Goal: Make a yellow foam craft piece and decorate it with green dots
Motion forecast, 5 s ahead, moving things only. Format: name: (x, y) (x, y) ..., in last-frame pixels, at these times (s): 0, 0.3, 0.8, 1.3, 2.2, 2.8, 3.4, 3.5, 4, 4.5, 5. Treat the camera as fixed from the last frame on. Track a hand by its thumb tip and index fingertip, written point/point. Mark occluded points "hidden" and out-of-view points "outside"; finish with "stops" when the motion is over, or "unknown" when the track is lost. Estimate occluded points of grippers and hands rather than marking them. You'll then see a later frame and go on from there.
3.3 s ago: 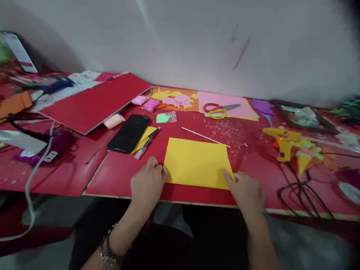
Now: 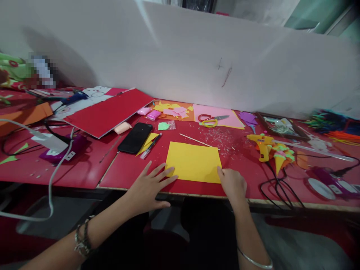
yellow craft sheet: (193, 162) (193, 162) (193, 162) (193, 162) (193, 162) (193, 162) (201, 154) (195, 152) (195, 146) (196, 149) (186, 148)
left hand: (170, 204)/(179, 177) (157, 200)/(167, 177) (156, 197)/(168, 178) (154, 194)/(167, 177) (153, 193)/(166, 177) (166, 196)/(176, 191) (170, 158)/(179, 130) (180, 145)/(186, 133) (186, 137)/(188, 135) (189, 139)/(190, 139) (185, 134)/(186, 135)
right hand: (220, 167)/(222, 177) (219, 167)/(221, 177) (179, 189)/(172, 178) (173, 192)/(169, 178) (224, 194)/(220, 183) (188, 196)/(191, 171) (232, 151)/(223, 144) (231, 141)/(223, 133) (218, 138)/(217, 131) (228, 131)/(223, 114) (203, 130)/(199, 117)

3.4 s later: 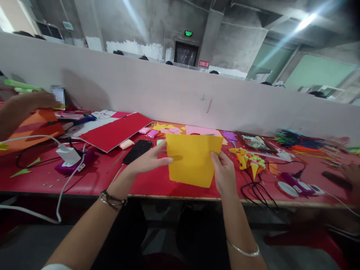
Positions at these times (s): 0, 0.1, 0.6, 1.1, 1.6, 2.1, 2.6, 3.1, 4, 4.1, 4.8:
yellow craft sheet: (193, 160) (189, 159) (188, 156) (189, 156) (182, 156) (178, 154) (174, 155) (182, 158) (185, 160) (184, 161) (184, 164)
left hand: (173, 158)/(178, 141) (179, 150)/(182, 143) (182, 147)/(183, 147) (184, 148)/(185, 149) (182, 144)/(182, 145) (176, 141)/(175, 143) (171, 138)/(171, 140) (178, 143)/(178, 146) (178, 145)/(178, 150) (178, 145)/(178, 150) (176, 145)/(178, 141)
right hand: (211, 153)/(207, 150) (210, 147)/(206, 143) (204, 148)/(203, 143) (208, 141)/(203, 131) (193, 141)/(190, 133) (190, 137)/(201, 125) (183, 134)/(187, 129) (194, 138)/(193, 136) (209, 139)/(203, 146) stops

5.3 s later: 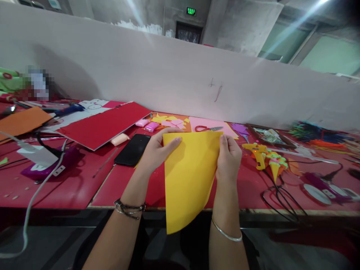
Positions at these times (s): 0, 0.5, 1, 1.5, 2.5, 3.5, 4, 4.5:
left hand: (181, 139)/(182, 133) (178, 137)/(178, 136) (177, 137)/(178, 135) (177, 137)/(177, 136) (176, 137)/(178, 136) (180, 139)/(179, 129) (182, 145)/(183, 151) (191, 150)/(187, 157)
right hand: (224, 136)/(217, 140) (217, 140)/(220, 126) (203, 145)/(200, 130) (205, 144)/(202, 132) (208, 143)/(204, 132) (213, 139)/(212, 140) (222, 139)/(220, 141) (217, 143)/(216, 149)

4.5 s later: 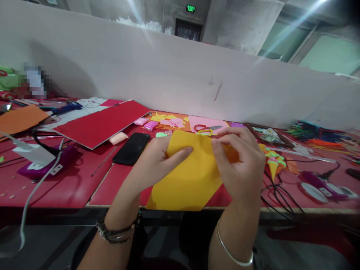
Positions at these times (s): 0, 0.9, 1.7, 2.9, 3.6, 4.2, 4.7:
yellow craft sheet: (188, 171) (181, 177) (188, 174) (187, 177) (185, 177) (186, 175) (191, 188)
left hand: (190, 149)/(186, 156) (188, 144)/(183, 154) (192, 145)/(189, 153) (194, 144)/(187, 157) (196, 147)/(184, 158) (195, 148)/(180, 159) (199, 154)/(190, 167)
right hand: (216, 142)/(214, 148) (200, 133)/(209, 148) (200, 131)/(208, 147) (203, 132)/(208, 148) (208, 130)/(216, 148) (215, 126)/(222, 145) (218, 143)/(220, 151)

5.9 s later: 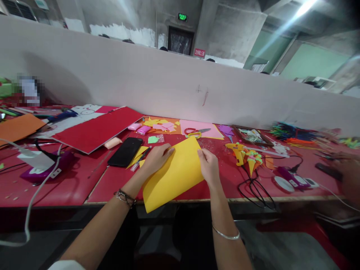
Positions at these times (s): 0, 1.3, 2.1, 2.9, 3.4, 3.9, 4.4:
left hand: (174, 149)/(170, 155) (173, 156)/(171, 156) (173, 155)/(172, 156) (167, 186)/(175, 176) (157, 188)/(170, 188) (130, 195)/(151, 194) (130, 196)/(149, 195)
right hand: (199, 150)/(201, 161) (172, 202)/(171, 185) (172, 211)/(172, 187) (176, 211)/(172, 187) (177, 210)/(172, 188) (175, 209)/(171, 188) (159, 211)/(156, 192)

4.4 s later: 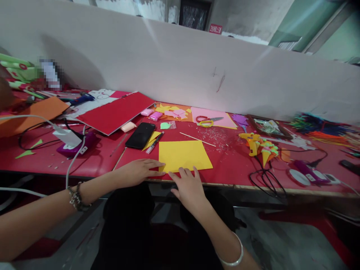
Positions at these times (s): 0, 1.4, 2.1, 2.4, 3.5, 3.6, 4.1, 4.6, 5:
yellow craft sheet: (183, 156) (183, 156) (188, 157) (183, 165) (183, 160) (184, 165) (175, 175) (180, 174) (185, 172)
left hand: (146, 174)/(164, 175) (148, 178)/(160, 175) (172, 171)/(169, 170) (175, 156)/(172, 155) (171, 139)/(173, 136) (183, 146)/(182, 146) (189, 152)/(183, 155) (162, 145)/(159, 149) (132, 136)/(131, 138)
right hand: (173, 189)/(170, 172) (211, 184)/(213, 174) (180, 170)/(175, 170) (193, 153)/(190, 157) (198, 150)/(197, 153) (194, 152)/(193, 154) (195, 157)/(193, 163) (204, 156)/(203, 164) (210, 156)/(209, 164)

